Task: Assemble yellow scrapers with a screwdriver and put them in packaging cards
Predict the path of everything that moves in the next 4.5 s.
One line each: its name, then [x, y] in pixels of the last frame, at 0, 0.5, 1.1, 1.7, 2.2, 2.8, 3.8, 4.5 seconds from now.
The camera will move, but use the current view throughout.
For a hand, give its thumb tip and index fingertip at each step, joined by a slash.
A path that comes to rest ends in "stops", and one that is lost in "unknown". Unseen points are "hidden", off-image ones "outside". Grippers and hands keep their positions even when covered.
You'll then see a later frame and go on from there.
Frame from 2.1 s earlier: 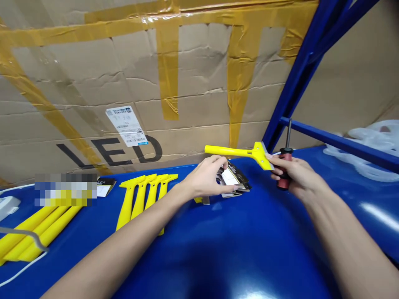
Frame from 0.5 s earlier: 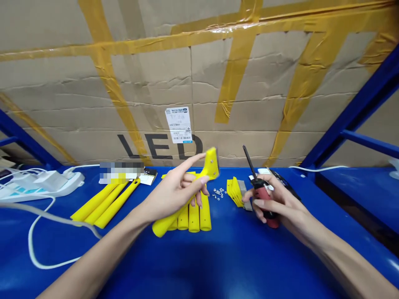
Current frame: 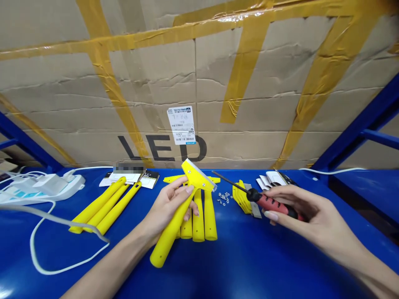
red and black screwdriver: [263, 201] [269, 193] [279, 184] [277, 195] [281, 197] [276, 197] [283, 191] [290, 189]
yellow scraper: [179, 213] [185, 215] [197, 212] [196, 214] [199, 216] [198, 215] [206, 221] [204, 231]
left hand: [196, 185]/[198, 178] [199, 191]/[195, 173] [217, 181]/[210, 179] [224, 187]/[206, 191] [224, 189]/[205, 191] [223, 190]/[210, 194] [231, 187]/[220, 181] [232, 195]/[215, 184]
right hand: [265, 214]/[262, 195] [271, 197]/[270, 187] [290, 188]/[287, 177] [284, 197]/[279, 192] [288, 196]/[281, 193] [284, 192]/[280, 189] [295, 181]/[284, 188] [305, 186]/[302, 175]

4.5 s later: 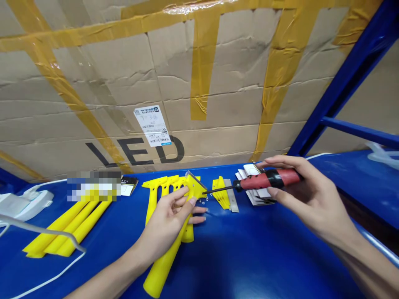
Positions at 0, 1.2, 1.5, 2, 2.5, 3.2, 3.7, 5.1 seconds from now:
red and black screwdriver: [254, 182] [258, 186] [257, 184] [256, 186] [263, 185] [253, 186] [260, 191] [257, 185]
left hand: [202, 194]/[191, 184] [202, 194]/[194, 192] [203, 193]/[196, 196] [204, 196]/[195, 196] [202, 195]/[195, 191] [204, 196]/[192, 191] [205, 201]/[194, 189] [203, 201]/[191, 185]
right hand: [265, 179]/[264, 167] [270, 181]/[268, 164] [270, 181]/[267, 165] [269, 186]/[267, 166] [274, 177]/[277, 171] [266, 183]/[269, 175] [274, 189]/[278, 177] [270, 192]/[279, 166]

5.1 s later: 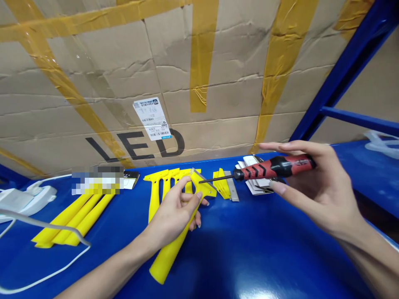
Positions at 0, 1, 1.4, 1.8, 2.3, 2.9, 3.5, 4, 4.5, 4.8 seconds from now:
red and black screwdriver: [257, 172] [257, 172] [258, 174] [260, 174] [261, 177] [272, 168] [258, 161] [235, 187] [232, 185] [242, 179]
yellow scraper: [181, 228] [181, 228] [181, 227] [181, 228] [183, 230] [181, 220] [180, 199] [186, 199] [187, 198] [175, 196]
yellow clamp plate: hidden hidden hidden hidden hidden hidden [210, 181] [215, 188] [215, 188] [224, 174]
metal scraper blade: hidden hidden hidden hidden hidden hidden [216, 179] [223, 187] [223, 188] [231, 175]
left hand: [205, 190]/[193, 177] [203, 189]/[195, 177] [204, 189]/[195, 178] [211, 188]/[196, 180] [209, 190]/[198, 181] [204, 189]/[201, 181] [195, 194]/[203, 190] [199, 200]/[206, 198] [196, 198]/[205, 197] [185, 190]/[200, 190]
right hand: [269, 178]/[278, 152] [272, 172]/[273, 151] [269, 176]/[273, 156] [271, 178]/[280, 150] [268, 176]/[275, 153] [281, 159]/[289, 152] [267, 167]/[271, 163] [217, 192]/[226, 196] [215, 192]/[232, 198] [225, 180]/[240, 189]

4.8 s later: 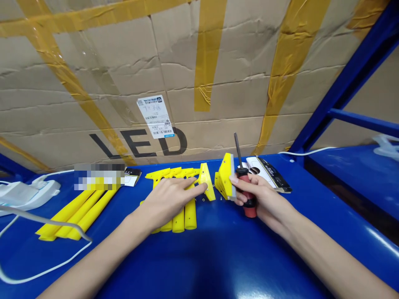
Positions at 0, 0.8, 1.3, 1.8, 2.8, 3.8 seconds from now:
red and black screwdriver: [244, 180] [247, 184] [238, 190] [234, 190] [241, 181] [241, 184]
yellow scraper: [176, 195] [163, 184] [159, 201] [155, 199] stops
yellow clamp plate: [226, 174] [229, 179] [221, 186] [216, 190] [226, 183] [224, 184]
metal scraper blade: [233, 175] [230, 181] [212, 189] [216, 193] [237, 186] [235, 186]
left hand: [186, 189]/[201, 189] [176, 170]/[176, 158] [166, 175]/[162, 172] [213, 188]/[210, 186] [219, 185]/[221, 189] [213, 189]/[222, 186]
right hand: [227, 181]/[242, 190] [229, 182]/[245, 194] [219, 190]/[238, 200] [216, 197]/[227, 200] [234, 186]/[247, 192] [239, 192]/[230, 182]

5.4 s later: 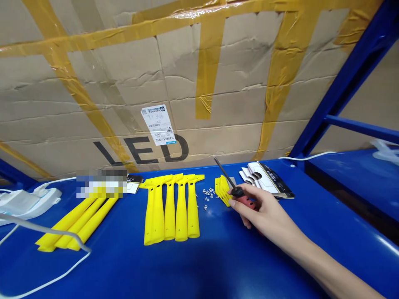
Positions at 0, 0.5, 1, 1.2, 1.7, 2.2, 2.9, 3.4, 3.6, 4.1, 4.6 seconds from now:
red and black screwdriver: [240, 194] [241, 195] [229, 201] [214, 202] [164, 194] [218, 164] [261, 180] [288, 167] [305, 161] [350, 147] [317, 160]
yellow scraper: [70, 221] [70, 221] [70, 221] [70, 221] [66, 222] [130, 180] [207, 180] [232, 170] [243, 158] [282, 130] [260, 152]
black and white packaging card: [101, 184] [101, 184] [101, 184] [101, 184] [99, 185] [181, 173] [225, 182] [198, 185] [196, 170] [273, 163] [273, 177]
right hand: [227, 200]/[231, 200] [228, 201]/[231, 198] [220, 210]/[220, 188] [205, 208]/[210, 184] [150, 202]/[162, 182] [198, 161]/[209, 171] [241, 194]/[244, 189] [262, 180]/[267, 173] [277, 171]/[282, 164] [310, 150]/[324, 146] [286, 164]/[290, 161]

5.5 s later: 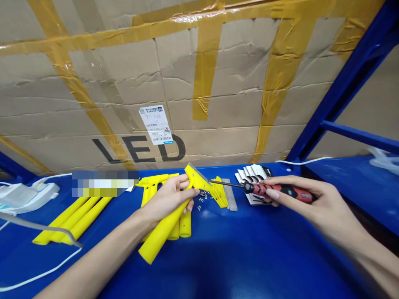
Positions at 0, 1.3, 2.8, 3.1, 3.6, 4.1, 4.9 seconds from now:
red and black screwdriver: [259, 189] [245, 182] [250, 181] [251, 183] [252, 186] [247, 186] [257, 182]
yellow scraper: [171, 216] [168, 223] [170, 223] [170, 224] [168, 226] [164, 224] [168, 225]
left hand: [206, 194]/[200, 190] [198, 185]/[193, 189] [202, 190]/[196, 199] [201, 189]/[197, 198] [201, 189]/[194, 198] [199, 189]/[192, 198] [205, 192]/[194, 198]
right hand: [266, 191]/[261, 183] [252, 176]/[253, 164] [269, 176]/[261, 166] [265, 176]/[260, 164] [264, 178]/[263, 172] [258, 180]/[258, 169] [272, 176]/[277, 166]

